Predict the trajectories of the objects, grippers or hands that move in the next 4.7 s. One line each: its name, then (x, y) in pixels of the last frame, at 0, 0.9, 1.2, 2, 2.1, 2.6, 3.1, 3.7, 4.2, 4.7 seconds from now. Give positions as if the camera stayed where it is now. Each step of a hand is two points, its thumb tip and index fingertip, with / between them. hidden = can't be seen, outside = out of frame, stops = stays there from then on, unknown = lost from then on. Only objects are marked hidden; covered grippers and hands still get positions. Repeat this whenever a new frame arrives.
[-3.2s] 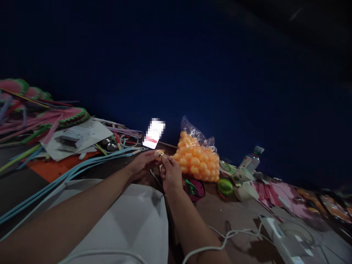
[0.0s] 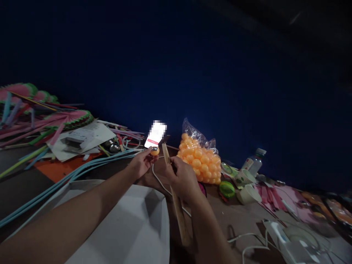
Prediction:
hammer with wooden handle: (174, 192) (171, 191) (171, 193) (171, 196) (171, 193) (172, 193) (172, 192) (180, 195) (171, 204) (171, 204)
right hand: (167, 164)/(166, 163) (163, 165)/(164, 167) (163, 164)/(163, 167) (163, 164)/(164, 169) (164, 164)/(163, 167) (164, 163)/(164, 166) (166, 164)/(165, 170) (171, 168)/(173, 169) (175, 174)/(176, 176) (196, 186)/(195, 190)

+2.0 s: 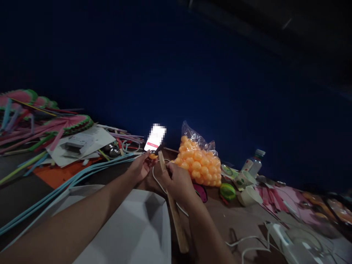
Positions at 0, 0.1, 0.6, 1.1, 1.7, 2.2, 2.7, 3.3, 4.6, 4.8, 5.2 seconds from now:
hammer with wooden handle: (172, 199) (172, 197) (172, 197) (173, 196) (180, 199) (172, 208) stops
right hand: (163, 168)/(164, 173) (164, 167)/(164, 170) (165, 167)/(164, 170) (166, 168)/(166, 173) (171, 171)/(173, 172) (175, 178)/(176, 180) (196, 188)/(196, 193) (195, 188)/(195, 194) (192, 172)/(193, 175) (182, 164)/(185, 165) (172, 153)/(171, 154)

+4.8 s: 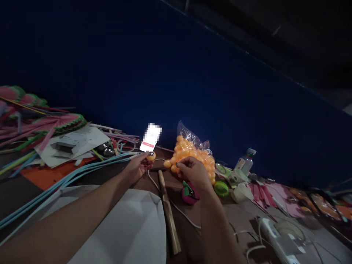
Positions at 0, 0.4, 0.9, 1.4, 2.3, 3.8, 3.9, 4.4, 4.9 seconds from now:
left hand: (148, 152)/(151, 154) (149, 153)/(151, 153) (148, 152)/(151, 153) (148, 153)/(152, 153) (150, 153)/(155, 152) (151, 154)/(156, 152) (151, 154)/(156, 152) (151, 154)/(157, 153) (153, 156)/(159, 154)
right hand: (177, 163)/(179, 164) (167, 152)/(166, 153) (160, 165)/(162, 166) (160, 163)/(161, 164) (161, 157)/(161, 158) (166, 155)/(167, 155) (166, 155)/(167, 155) (162, 156)/(163, 156) unknown

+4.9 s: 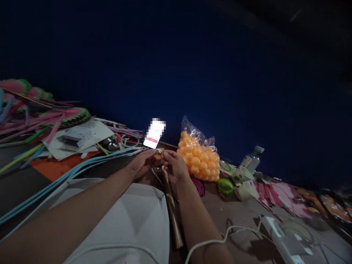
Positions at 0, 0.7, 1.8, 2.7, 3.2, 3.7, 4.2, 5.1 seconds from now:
left hand: (157, 151)/(163, 150) (157, 151)/(162, 150) (158, 151)/(162, 151) (158, 151)/(162, 152) (158, 151)/(162, 152) (159, 151)/(162, 151) (159, 152)/(162, 152) (153, 147)/(154, 148)

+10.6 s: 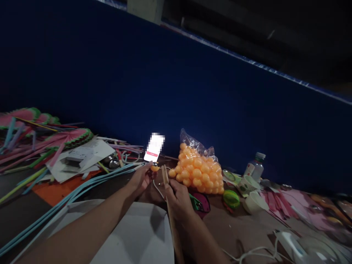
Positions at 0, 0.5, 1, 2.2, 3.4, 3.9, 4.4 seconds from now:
hammer with wooden handle: (171, 211) (172, 215) (179, 220) hidden (178, 223) stops
right hand: (167, 184)/(163, 190) (166, 184)/(164, 189) (170, 193)/(174, 192) (163, 185)/(163, 184) (164, 181)/(165, 182) (167, 178)/(168, 181) (169, 177)/(170, 174)

